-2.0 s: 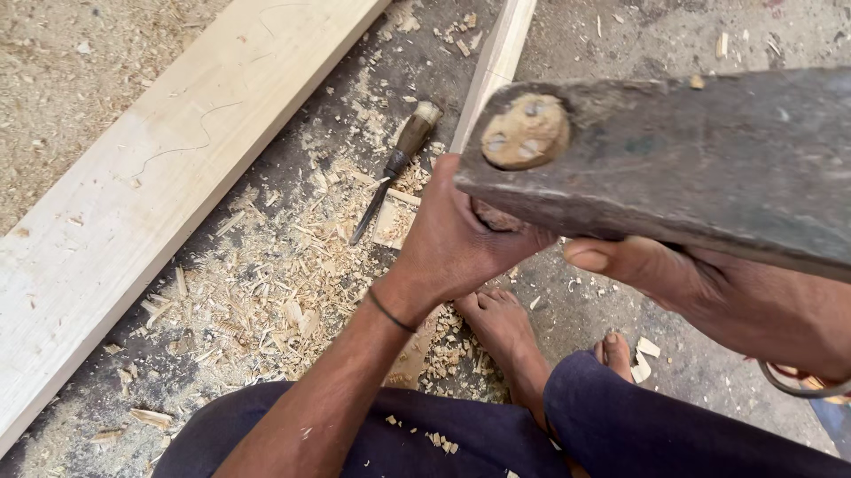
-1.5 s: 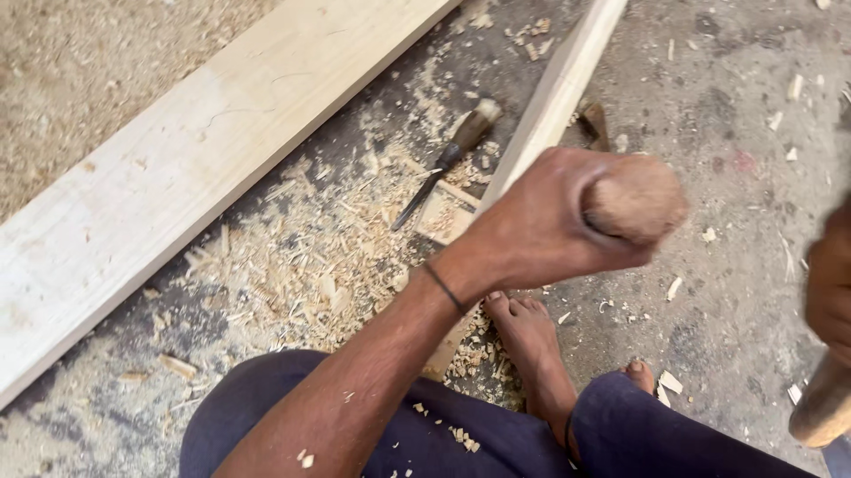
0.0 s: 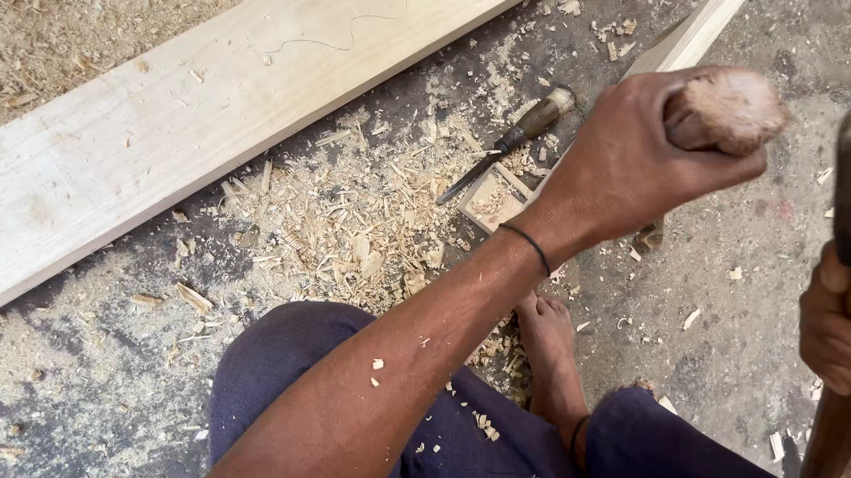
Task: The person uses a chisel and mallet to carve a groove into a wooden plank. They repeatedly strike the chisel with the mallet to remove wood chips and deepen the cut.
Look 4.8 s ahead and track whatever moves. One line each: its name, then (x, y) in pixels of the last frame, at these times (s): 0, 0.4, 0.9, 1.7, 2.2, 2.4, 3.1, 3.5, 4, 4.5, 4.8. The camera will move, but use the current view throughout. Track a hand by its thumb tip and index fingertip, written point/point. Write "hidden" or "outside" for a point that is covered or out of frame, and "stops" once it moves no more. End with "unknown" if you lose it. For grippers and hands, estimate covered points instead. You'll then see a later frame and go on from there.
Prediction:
large chisel with mushroomed wooden handle: (723, 113) (726, 132) (733, 167) (746, 248) (765, 252) (792, 267) (765, 254) (740, 299) (750, 300) (798, 189) outside
steel adze-hammer with wooden handle: (842, 226) outside outside (809, 215) (838, 233) outside outside (828, 265) (822, 273) (802, 352) (755, 338)
left hand: (764, 173)/(734, 99) (767, 191)/(739, 105) (783, 230)/(751, 130) (814, 302)/(806, 226) (800, 317)/(798, 223) (793, 333)/(797, 241) (767, 320)/(776, 237) (777, 341)/(811, 281) (782, 354)/(803, 301) outside/(815, 194) outside
right hand: (846, 265)/outside (824, 284)/outside (667, 291)/(643, 288) (543, 331)/(536, 319) (534, 332)/(530, 313) (532, 334)/(530, 318) (534, 332)/(527, 316) (537, 342)/(530, 329) (541, 331)/(536, 333) (555, 320)/(546, 342) (550, 331)/(544, 330)

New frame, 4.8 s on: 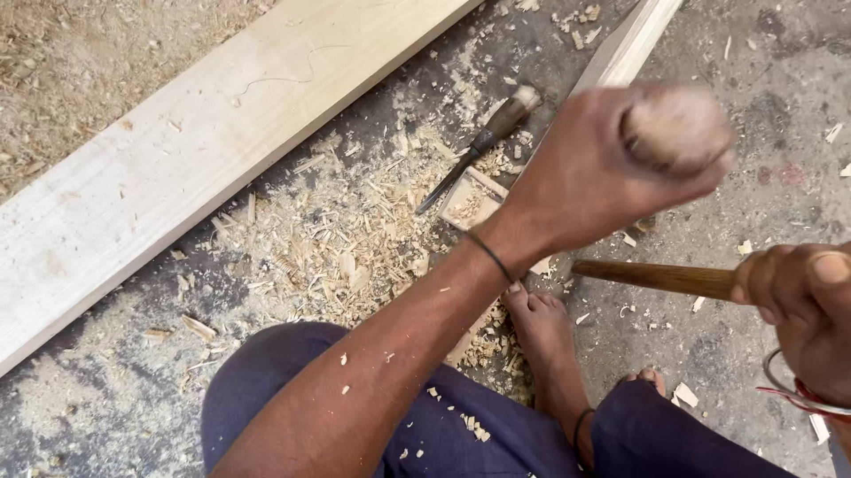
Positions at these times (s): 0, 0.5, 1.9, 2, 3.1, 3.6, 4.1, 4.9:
large chisel with mushroomed wooden handle: (673, 130) (627, 111) (629, 186) (595, 212) (623, 177) (680, 201) (652, 143) (672, 189)
steel adze-hammer with wooden handle: (705, 283) (706, 280) (792, 200) (741, 208) (769, 215) (810, 247) (805, 267) (839, 226)
left hand: (703, 168)/(684, 113) (677, 158)/(659, 124) (671, 236)/(659, 177) (669, 246)/(662, 195) (665, 235)/(662, 208) (729, 228)/(711, 207) (720, 179)/(687, 166) (722, 233)/(701, 195)
right hand: (511, 298)/(513, 299) (509, 286)/(512, 302) (512, 313)/(505, 298) (512, 314)/(503, 300) (512, 305)/(510, 301) (523, 313)/(514, 301) (527, 296)/(520, 316) (521, 319)/(507, 306)

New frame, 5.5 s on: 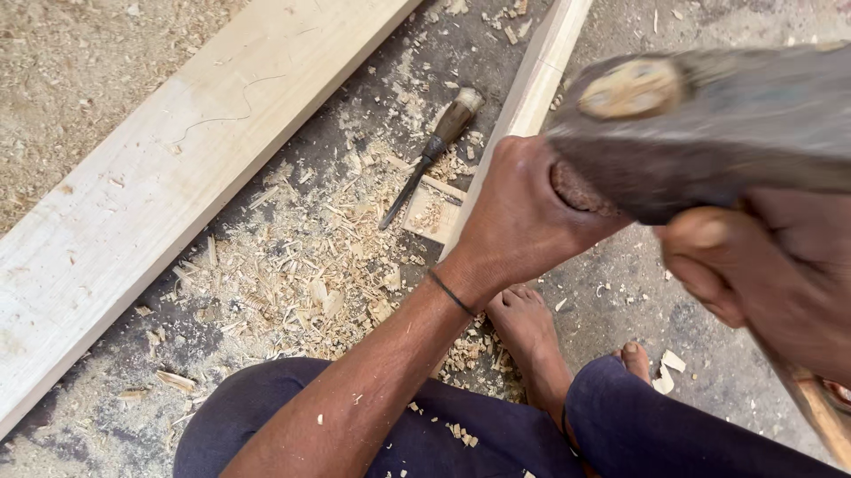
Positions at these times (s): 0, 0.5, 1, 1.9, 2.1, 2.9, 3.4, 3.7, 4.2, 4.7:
large chisel with mushroomed wooden handle: (578, 190) (585, 173) (537, 113) (558, 131) (565, 148) (578, 193) (561, 104) (569, 48) (627, 110) (673, 180)
steel adze-hammer with wooden handle: (705, 146) (742, 125) (719, 169) (745, 156) (743, 143) (778, 185) (777, 266) (774, 289) (819, 241) (816, 243)
left hand: (639, 209)/(624, 168) (623, 210)/(600, 169) (599, 151)/(588, 140) (607, 162)/(587, 119) (613, 182)/(594, 124) (618, 225)/(613, 189) (620, 102)/(588, 111) (636, 72)/(571, 3) (693, 136)/(669, 102) (713, 258)/(708, 168)
right hand: (647, 260)/(625, 247) (681, 230)/(667, 249) (702, 227)/(707, 267) (745, 214)/(702, 230) (678, 205)/(665, 229) (704, 280)/(716, 306) (501, 279)/(501, 302) (511, 304)/(500, 293) (498, 293)/(502, 314) (492, 293)/(492, 311)

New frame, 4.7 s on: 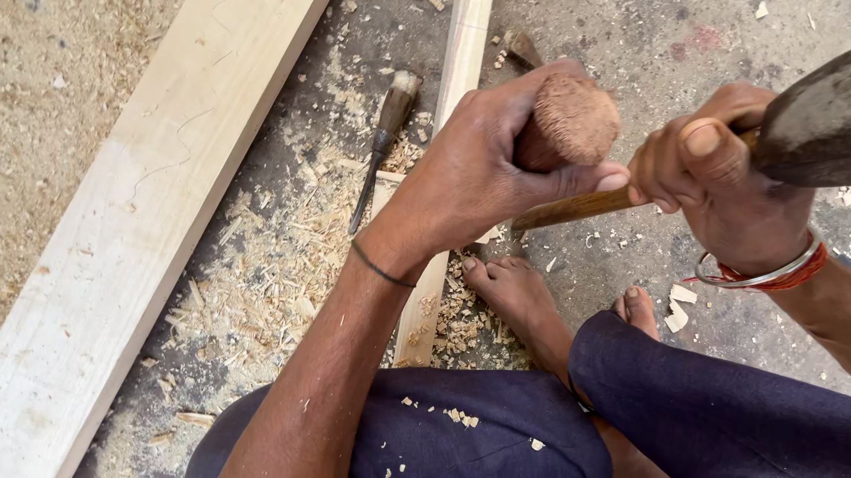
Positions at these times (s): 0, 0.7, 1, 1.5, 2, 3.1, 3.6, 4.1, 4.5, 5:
large chisel with mushroomed wooden handle: (566, 125) (576, 139) (578, 141) (582, 158) (581, 155) (523, 138) (498, 174) (538, 229) (541, 133) (545, 191)
steel adze-hammer with wooden handle: (785, 139) (785, 142) (787, 145) (768, 154) (735, 141) (721, 118) (659, 116) (642, 110) (692, 102) (692, 142)
left hand: (616, 195)/(602, 103) (619, 212)/(604, 90) (622, 216)/(612, 94) (613, 223)/(613, 109) (589, 211)/(607, 108) (540, 196)/(547, 117) (506, 204)/(507, 188) (528, 244)/(540, 204) (553, 188)/(562, 82) (556, 222)/(576, 155)
right hand: (473, 265)/(482, 281) (467, 262)/(477, 280) (467, 263)/(478, 278) (469, 267)/(474, 283) (475, 276)/(472, 266) (469, 270)/(479, 272) (477, 278)/(478, 271) (585, 179)/(604, 222) (484, 241)/(490, 239) (478, 277)/(471, 264)

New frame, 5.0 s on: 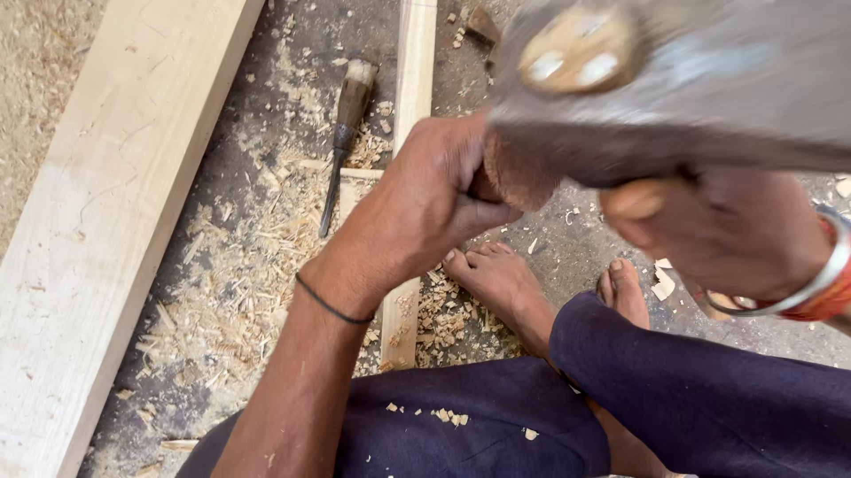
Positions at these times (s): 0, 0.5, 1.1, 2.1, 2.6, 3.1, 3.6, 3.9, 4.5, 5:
large chisel with mushroomed wooden handle: (516, 177) (470, 148) (439, 189) (517, 82) (502, 107) (478, 99) (484, 147) (493, 113) (495, 117) (451, 140)
steel adze-hammer with wooden handle: (672, 106) (720, 106) (620, 110) (695, 70) (676, 81) (719, 82) (749, 72) (692, 85) (712, 79) (655, 106)
left hand: (531, 209)/(546, 132) (497, 197)/(501, 93) (472, 199)/(475, 152) (546, 141)/(530, 9) (541, 161)/(537, 33) (510, 154)/(508, 38) (494, 189)/(503, 109) (516, 165)/(522, 64) (517, 172)/(519, 92) (495, 175)/(498, 107)
right hand: (463, 270)/(455, 257) (458, 269)/(450, 258) (438, 248)/(455, 264) (657, 149)/(661, 191) (464, 264)/(461, 256) (454, 263)/(452, 256) (454, 262)/(447, 254) (452, 259)/(448, 251) (456, 261)/(448, 253) (460, 261)/(451, 250)

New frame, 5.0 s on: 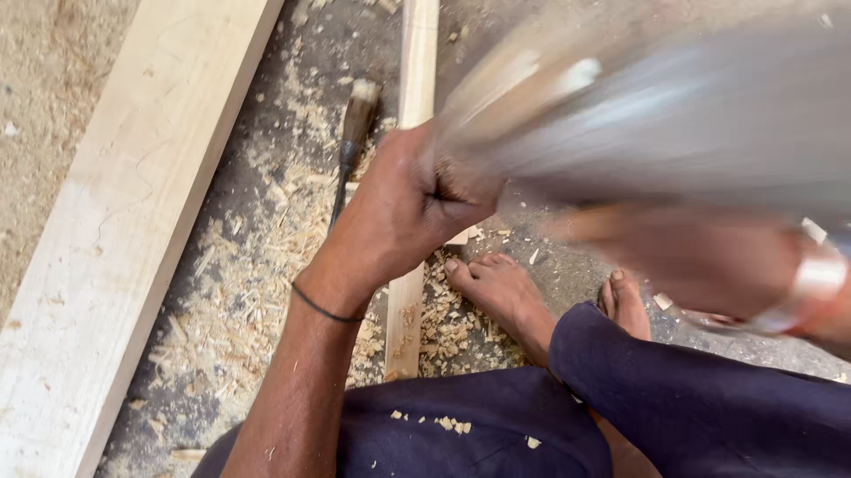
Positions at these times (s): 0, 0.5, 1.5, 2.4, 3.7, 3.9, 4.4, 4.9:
large chisel with mushroomed wooden handle: (459, 179) (426, 157) (330, 89) (488, 157) (498, 222) (499, 231) (273, 94) (263, 164)
steel adze-hammer with wooden handle: (652, 133) (592, 174) (710, 111) (696, 135) (576, 161) (617, 140) (725, 181) (731, 172)
left hand: (500, 210)/(502, 150) (490, 221)/(497, 185) (439, 55)/(417, 58) (535, 178)/(533, 122) (497, 204)/(494, 147) (505, 222)/(507, 149) (305, 53)/(247, 28) (339, 126)/(315, 83)
right hand: (466, 280)/(457, 269) (481, 256)/(472, 240) (511, 232)/(524, 236) (465, 277)/(455, 264) (460, 275)/(451, 265) (463, 271)/(454, 262) (457, 272)/(460, 272) (458, 261)/(462, 261)

